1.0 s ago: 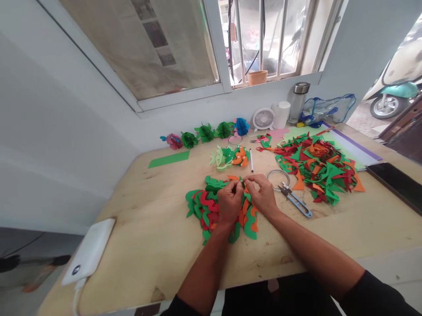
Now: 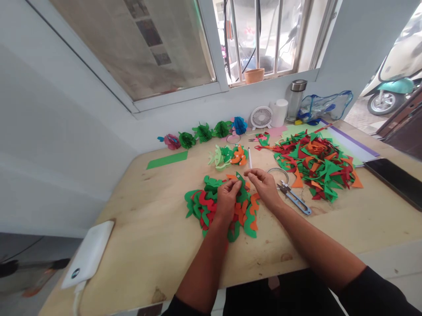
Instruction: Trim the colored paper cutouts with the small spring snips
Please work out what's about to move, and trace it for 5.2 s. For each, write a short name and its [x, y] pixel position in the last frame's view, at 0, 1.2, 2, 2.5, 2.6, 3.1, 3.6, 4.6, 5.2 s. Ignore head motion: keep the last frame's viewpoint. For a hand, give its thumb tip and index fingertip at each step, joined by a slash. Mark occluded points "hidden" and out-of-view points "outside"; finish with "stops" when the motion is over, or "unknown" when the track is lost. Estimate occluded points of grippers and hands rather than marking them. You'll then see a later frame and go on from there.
left hand: [242, 182]/[246, 187] [240, 180]/[240, 177] [246, 185]/[246, 187] [243, 181]/[242, 185] stops
right hand: [248, 175]/[244, 176] [242, 181]/[242, 178] [247, 177]/[250, 169] [247, 175]/[250, 169] [248, 174]/[249, 172] [243, 180]/[243, 182] stops

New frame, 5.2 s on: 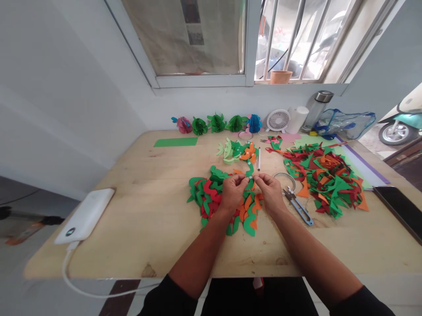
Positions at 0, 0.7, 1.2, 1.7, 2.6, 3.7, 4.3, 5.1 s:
green wavy paper cutout: [251, 175] [250, 174] [248, 173] [251, 174] [253, 174] [307, 227] [307, 228] [263, 175]
small blue spring snips: [299, 206] [299, 206] [299, 206] [299, 206] hidden [302, 209] [301, 210] [305, 213]
left hand: [250, 179]/[251, 182] [251, 179]/[251, 180] [248, 178]/[249, 181] [251, 179]/[251, 182] [255, 181]/[253, 182] [296, 230]/[300, 232] [295, 231]/[300, 233] [267, 184]/[265, 186]
right hand: [254, 176]/[253, 179] [254, 177]/[253, 181] [253, 179]/[249, 178] [253, 178]/[252, 178] [280, 165]/[277, 165] [291, 186]/[287, 187] [291, 185]/[289, 188] [281, 185]/[281, 187]

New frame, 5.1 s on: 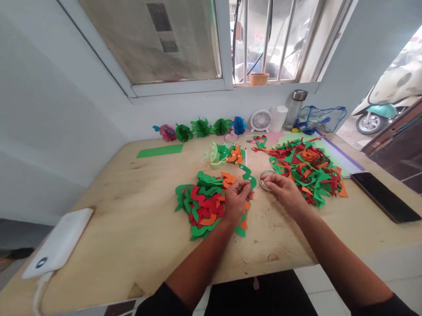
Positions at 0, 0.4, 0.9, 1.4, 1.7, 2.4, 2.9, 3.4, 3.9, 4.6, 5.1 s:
left hand: [252, 183]/[251, 185] [252, 184]/[250, 183] [252, 187]/[253, 187] [250, 189]/[254, 189] [251, 189]/[255, 189] [253, 189]/[255, 190] [252, 189]/[254, 191] [250, 186]/[251, 187] [253, 186]/[252, 189] [248, 185]/[243, 177] [247, 184]/[245, 182]
right hand: [265, 182]/[265, 184] [253, 185]/[254, 187] [255, 185]/[256, 186] [254, 187]/[253, 189] [254, 187]/[253, 189] [255, 186]/[253, 188] [254, 188]/[251, 189] [256, 188]/[249, 186] [258, 185]/[258, 187] [255, 189]/[255, 194] [252, 191]/[251, 196]

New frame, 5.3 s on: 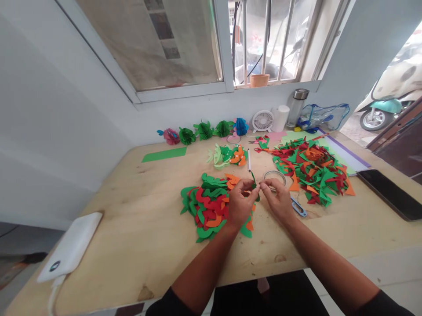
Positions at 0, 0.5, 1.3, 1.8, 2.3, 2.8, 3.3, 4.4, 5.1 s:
green wavy paper cutout: [255, 183] [258, 185] [257, 192] [256, 192] [257, 193] [262, 195] [281, 211] [259, 190] [260, 194]
small blue spring snips: [298, 207] [298, 207] [298, 207] [298, 207] [286, 197] [285, 195] [278, 193] [284, 196] [284, 196]
left hand: [258, 188]/[255, 185] [261, 193]/[260, 189] [260, 189]/[259, 190] [260, 188]/[257, 190] [260, 190]/[257, 193] [264, 194]/[261, 195] [280, 214]/[282, 213] [259, 186]/[258, 189] [261, 191]/[263, 189]
right hand: [262, 187]/[260, 189] [263, 186]/[261, 191] [267, 182]/[266, 187] [286, 183]/[282, 182] [283, 185]/[282, 186] [284, 184]/[283, 187] [280, 182]/[279, 185] [282, 175]/[281, 177] [264, 185]/[266, 188]

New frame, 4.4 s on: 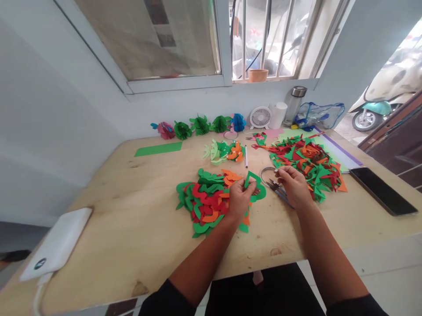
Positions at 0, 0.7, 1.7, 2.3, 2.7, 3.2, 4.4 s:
green wavy paper cutout: [256, 186] [257, 190] [260, 193] [261, 195] [260, 192] [262, 195] [253, 191]
left hand: [257, 182]/[255, 185] [258, 187]/[260, 185] [261, 190]/[262, 187] [262, 192]/[263, 190] [259, 192]/[261, 191] [256, 187]/[260, 190] [257, 186]/[257, 186]
right hand: [279, 171]/[278, 173] [261, 181]/[263, 184] [261, 182]/[262, 185] [260, 181]/[263, 184] [260, 181]/[263, 184] [262, 180]/[264, 182] [258, 183]/[259, 188]

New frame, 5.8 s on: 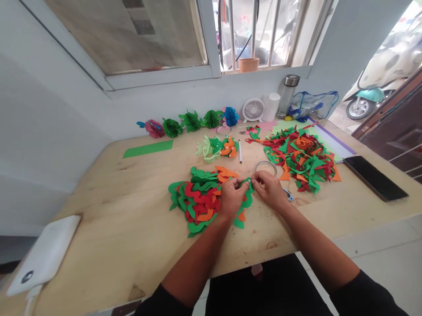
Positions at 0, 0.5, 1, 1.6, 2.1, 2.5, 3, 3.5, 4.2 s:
green wavy paper cutout: [248, 189] [248, 189] [247, 187] [247, 187] [247, 187] [247, 188] [248, 187] [243, 184] [248, 178]
small blue spring snips: [289, 195] [289, 195] [289, 195] [289, 195] [269, 182] [270, 182] [270, 179] hidden hidden
left hand: [250, 183]/[250, 183] [250, 184]/[250, 186] [246, 181]/[248, 184] [247, 181]/[248, 184] [248, 182]/[249, 185] [248, 182]/[249, 183] [248, 182]/[249, 184] [244, 177]/[244, 177] [252, 181]/[252, 177]
right hand: [253, 182]/[252, 185] [255, 180]/[253, 183] [269, 169]/[268, 171] [275, 173]/[270, 170] [272, 176]/[269, 176] [273, 174]/[270, 176] [274, 172]/[272, 173] [257, 177]/[254, 166] [254, 177]/[257, 160]

